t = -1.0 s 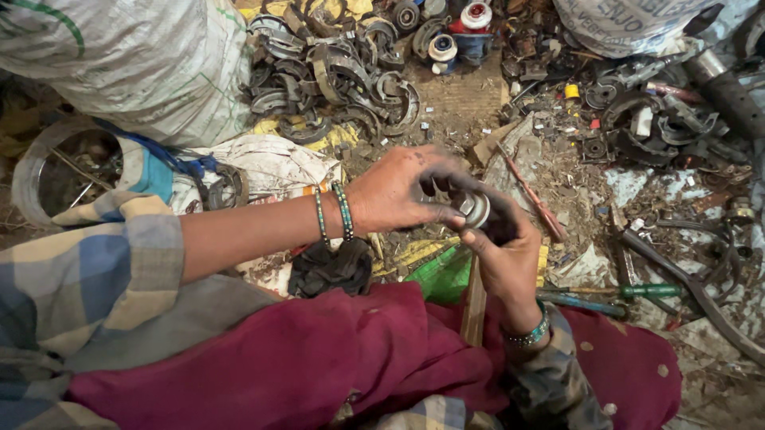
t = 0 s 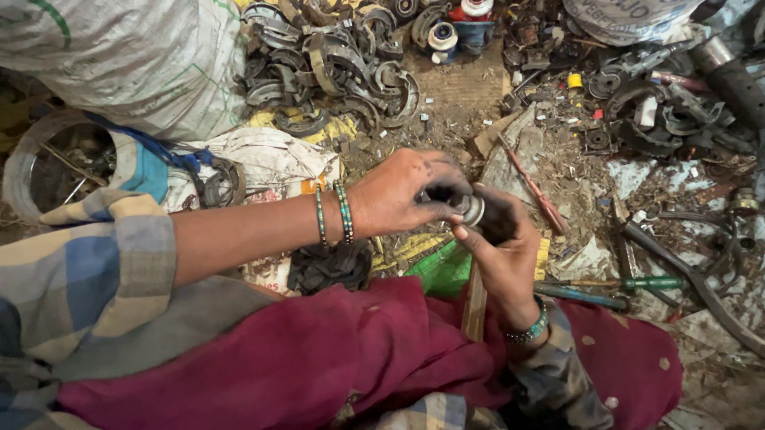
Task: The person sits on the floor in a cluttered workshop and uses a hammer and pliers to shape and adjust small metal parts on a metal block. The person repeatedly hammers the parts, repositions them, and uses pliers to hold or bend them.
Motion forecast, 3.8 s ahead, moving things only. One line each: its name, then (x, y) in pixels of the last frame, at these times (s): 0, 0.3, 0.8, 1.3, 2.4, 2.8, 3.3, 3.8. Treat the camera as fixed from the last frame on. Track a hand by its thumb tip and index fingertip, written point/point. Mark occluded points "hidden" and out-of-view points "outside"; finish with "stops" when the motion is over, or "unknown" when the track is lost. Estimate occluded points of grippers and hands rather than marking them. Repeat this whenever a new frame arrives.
round grey metal part: (467, 209) (464, 211) (454, 212) (452, 205) (416, 128) (381, 107) (388, 98) (377, 97)
red-handled screwdriver: (532, 188) (532, 188) (532, 188) (532, 188) (535, 169) (461, 163) (441, 168) (416, 179)
left hand: (455, 219)/(463, 192) (451, 221)/(456, 196) (446, 210)/(457, 189) (443, 211)/(451, 182) (405, 109)/(427, 106) (366, 87)/(390, 95) (374, 79)/(397, 92) (378, 80)/(372, 70)
right hand: (456, 229)/(478, 190) (454, 231)/(471, 191) (457, 227)/(465, 194) (449, 221)/(459, 197) (537, 181)/(546, 182) (500, 221)/(504, 192) (490, 233)/(492, 202) (449, 239)/(448, 208)

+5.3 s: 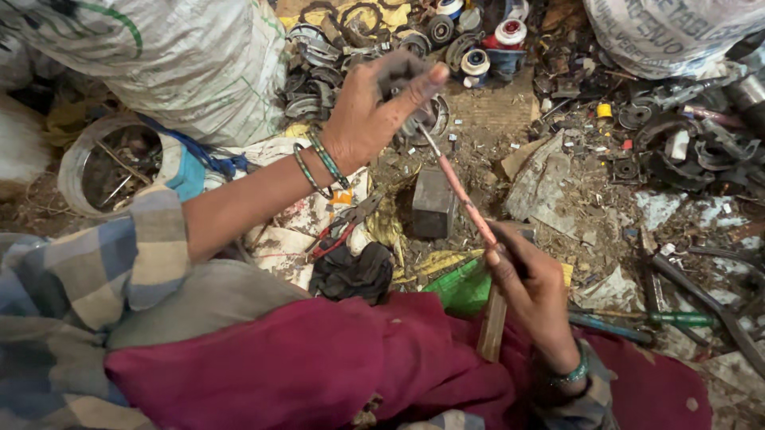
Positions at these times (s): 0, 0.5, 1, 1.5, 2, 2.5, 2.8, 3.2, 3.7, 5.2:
round grey metal part: (414, 116) (420, 111) (434, 111) (438, 105) (451, 114) (431, 113) (425, 122) (434, 133) (444, 120) (435, 120)
red-handled screwdriver: (460, 191) (439, 196) (443, 200) (455, 193) (455, 204) (450, 194) (475, 193) (497, 203) (491, 189) (448, 209)
left hand: (439, 79)/(433, 102) (414, 65)/(428, 120) (443, 52)/(450, 111) (435, 65)/(461, 104) (446, 79)/(484, 88) (438, 63)/(459, 103) (436, 90)/(443, 106) (429, 72)/(460, 117) (455, 82)/(471, 102) (433, 92)/(448, 121)
right hand: (489, 254)/(490, 223) (456, 260)/(457, 236) (457, 269)/(446, 263) (464, 262)/(462, 235) (462, 275)/(453, 248) (474, 262)/(455, 244) (509, 254)/(499, 231) (529, 250)/(539, 226) (516, 244)/(520, 226) (475, 275)/(461, 289)

